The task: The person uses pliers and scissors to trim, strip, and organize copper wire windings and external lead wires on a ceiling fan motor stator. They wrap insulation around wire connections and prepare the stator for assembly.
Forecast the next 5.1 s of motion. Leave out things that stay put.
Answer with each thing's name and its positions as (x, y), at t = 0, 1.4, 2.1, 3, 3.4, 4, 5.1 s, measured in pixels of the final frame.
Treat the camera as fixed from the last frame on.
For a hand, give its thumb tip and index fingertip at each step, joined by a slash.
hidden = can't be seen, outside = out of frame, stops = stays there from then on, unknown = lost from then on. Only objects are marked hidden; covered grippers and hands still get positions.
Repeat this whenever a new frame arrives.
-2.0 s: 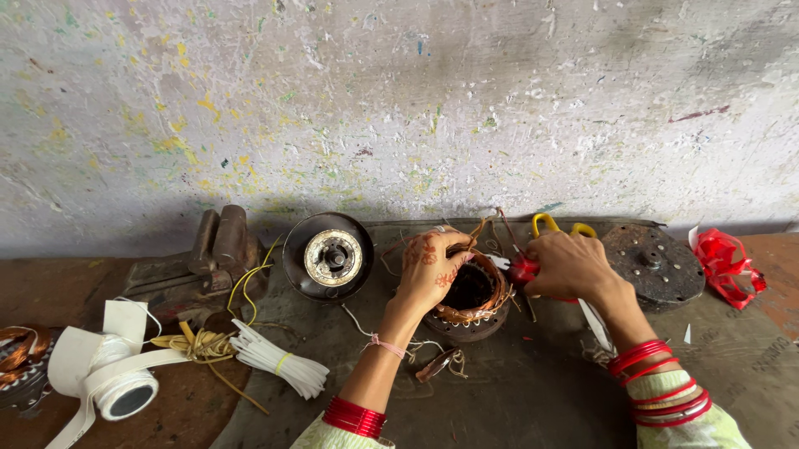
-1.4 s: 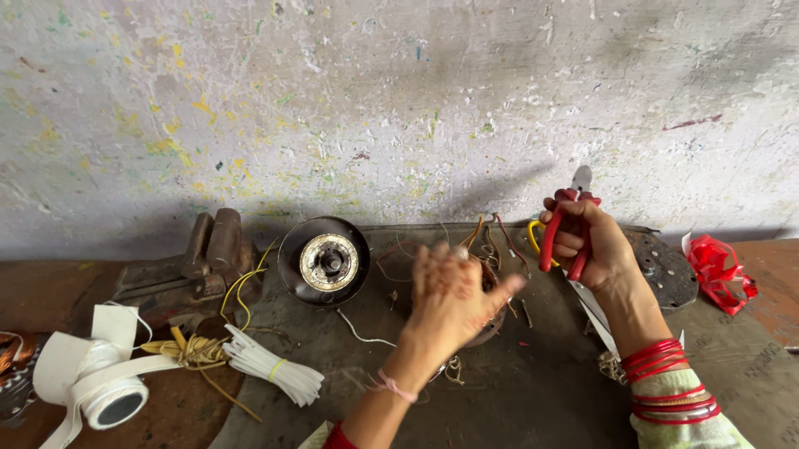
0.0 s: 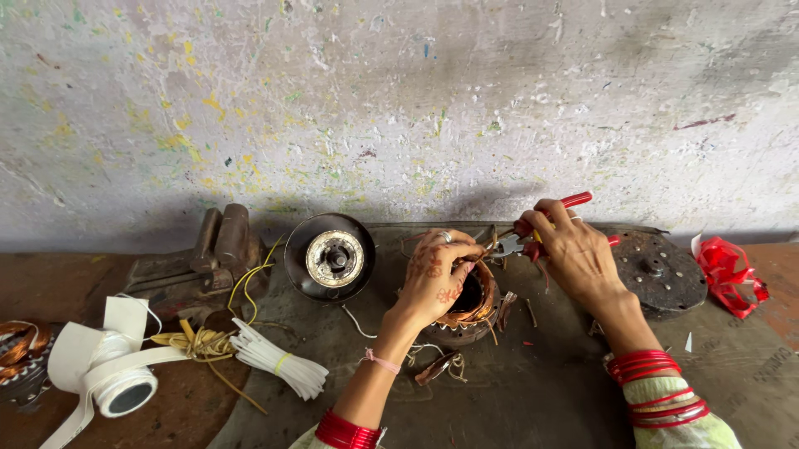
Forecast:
red-handled cutting pliers: (534, 237) (504, 226) (511, 235) (521, 243) (521, 237) (533, 247) (594, 215)
copper-wound fan stator: (462, 301) (454, 305) (449, 309) (447, 311) (450, 307) (452, 304) (447, 310)
left hand: (473, 264)/(478, 251) (469, 261)/(466, 253) (461, 257)/(458, 253) (463, 262)/(463, 252) (459, 268)/(458, 244) (456, 271)/(447, 236) (453, 234)/(455, 231)
right hand: (532, 247)/(526, 220) (523, 235)/(473, 214) (527, 245)/(493, 213) (527, 242)/(522, 215) (532, 240)/(526, 206) (520, 248)/(512, 249) (575, 224)/(562, 210)

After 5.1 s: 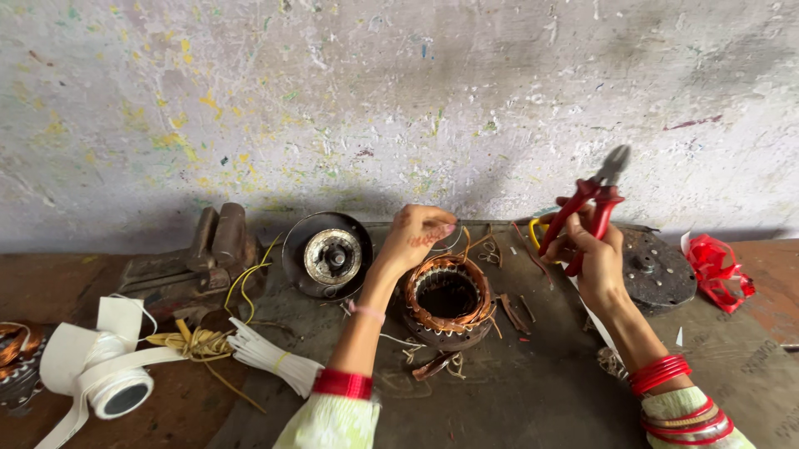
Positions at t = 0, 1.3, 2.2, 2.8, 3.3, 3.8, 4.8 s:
red-handled cutting pliers: (592, 207) (503, 288) (513, 286) stops
red lead wire with tan sleeve: (513, 226) (467, 156) (469, 155) (472, 155) (484, 163) (487, 183) (492, 223)
thin insulation sleeve piece: hidden hidden hidden hidden (568, 316) (525, 219) (427, 220)
left hand: (452, 227)/(454, 224) (443, 215)/(443, 215) (440, 215)/(438, 217) (445, 219)/(438, 222) (439, 199)/(434, 205) (473, 213)/(479, 216) (409, 194)/(408, 191)
right hand: (573, 216)/(560, 203) (508, 261)/(510, 280) (581, 268)/(574, 274) (556, 289)/(563, 298) (575, 261)/(570, 258) (577, 225)/(567, 222) (534, 246)/(529, 248)

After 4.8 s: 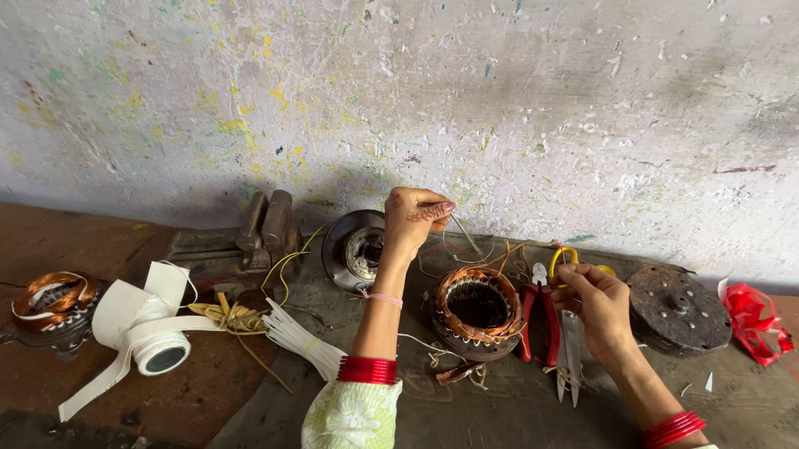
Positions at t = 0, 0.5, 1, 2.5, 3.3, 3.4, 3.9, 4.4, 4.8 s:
red lead wire with tan sleeve: (527, 243) hidden hidden hidden hidden hidden hidden (535, 257) (552, 210)
thin insulation sleeve piece: (464, 232) (503, 225) (537, 244) hidden hidden hidden hidden hidden hidden
left hand: (450, 204)/(449, 201) (467, 206)/(469, 202) (502, 236)/(503, 233) (200, 147)/(253, 91) (467, 191)/(472, 195) (484, 215)/(486, 216) (502, 262)/(506, 259) (512, 269)/(508, 266) (496, 240)/(501, 241)
right hand: (567, 271)/(561, 273) (570, 265)/(564, 257) (587, 263)/(592, 248) (566, 270)/(560, 268) (557, 281)/(561, 272) (550, 289)/(558, 279) (550, 302)/(564, 286) (528, 306)/(558, 288) (528, 311)/(557, 279)

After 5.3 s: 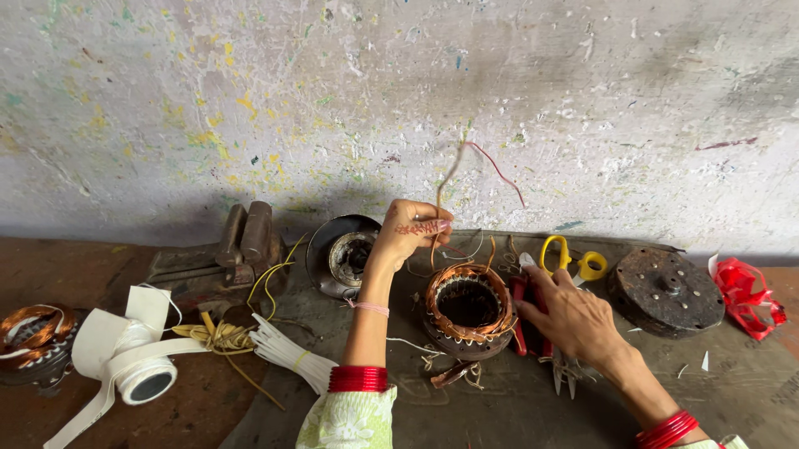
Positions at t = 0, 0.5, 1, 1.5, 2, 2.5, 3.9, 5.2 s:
red-handled cutting pliers: (529, 297) (529, 297) (529, 297) (529, 297) (534, 311) (539, 313) (587, 253) (510, 223)
red lead wire with tan sleeve: (463, 142) (450, 144) (461, 143) (456, 143) (453, 143) (448, 145) (518, 169) (483, 149)
left hand: (447, 220)/(450, 217) (442, 220)/(443, 221) (448, 218)/(449, 228) (441, 213)/(444, 218) (443, 214)/(446, 218) (441, 208)/(442, 213) (473, 216)/(480, 218) (458, 206)/(453, 185)
right hand: (519, 306)/(531, 264) (517, 303)/(533, 265) (514, 305)/(532, 261) (516, 309)/(532, 263) (520, 310)/(529, 275) (525, 332)/(558, 288) (582, 258)/(563, 253) (511, 243)/(502, 205)

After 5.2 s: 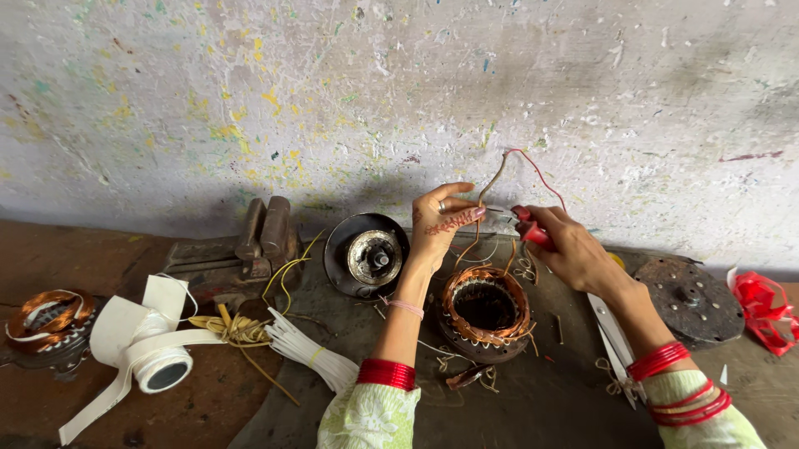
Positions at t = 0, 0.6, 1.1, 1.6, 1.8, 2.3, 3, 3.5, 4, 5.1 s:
red-handled cutting pliers: (531, 227) (527, 245) (534, 234) (530, 232) (530, 233) (533, 233) (537, 242) stops
red lead wire with tan sleeve: (507, 151) (516, 149) (540, 164) (538, 164) (537, 161) (538, 163) (549, 166) (550, 172) (553, 177) (584, 216)
left hand: (480, 208)/(474, 186) (480, 201)/(481, 195) (491, 205)/(495, 204) (493, 202)/(500, 209) (493, 200)/(501, 210) (495, 201)/(502, 209) (504, 209)/(509, 211) (499, 209)/(508, 209) (497, 233)/(497, 234) (504, 240)/(504, 244)
right hand: (532, 247)/(524, 208) (536, 262)/(526, 218) (541, 251)/(537, 212) (544, 250)/(538, 210) (543, 252)/(538, 212) (540, 251)/(540, 214) (538, 258)/(542, 231) (538, 255)/(542, 238) (537, 259)/(538, 231) (541, 254)/(542, 227)

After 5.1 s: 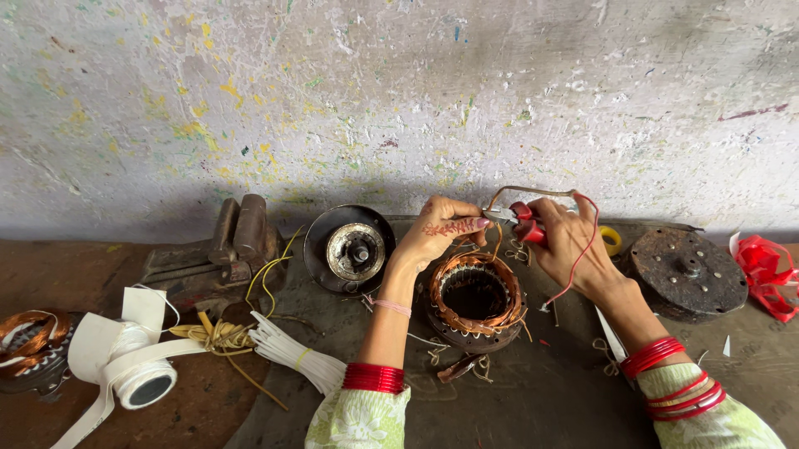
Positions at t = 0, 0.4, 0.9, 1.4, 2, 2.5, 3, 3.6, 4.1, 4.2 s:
red-handled cutting pliers: (527, 224) (530, 228) (528, 226) (544, 214) (530, 225) (522, 219) (514, 209) (543, 208) (529, 216) (526, 216)
red lead wire with tan sleeve: (572, 193) (570, 204) (568, 186) (565, 175) (585, 198) (587, 194) (587, 211) (577, 233) (552, 159) (522, 136)
left hand: (488, 224)/(489, 229) (488, 225)/(488, 230) (485, 216)/(484, 201) (488, 230)/(489, 191) (510, 211)/(513, 200) (507, 202)/(503, 193) (483, 185)/(481, 183) (514, 211)/(509, 221) (499, 206)/(504, 206) (479, 195)/(485, 195)
right hand: (528, 236)/(527, 208) (532, 239)/(532, 220) (530, 234)/(534, 217) (561, 218)/(558, 201) (541, 221)/(533, 208) (536, 226)/(536, 185) (515, 239)/(527, 176) (538, 219)/(554, 211) (526, 229)/(535, 211) (527, 230)/(534, 208)

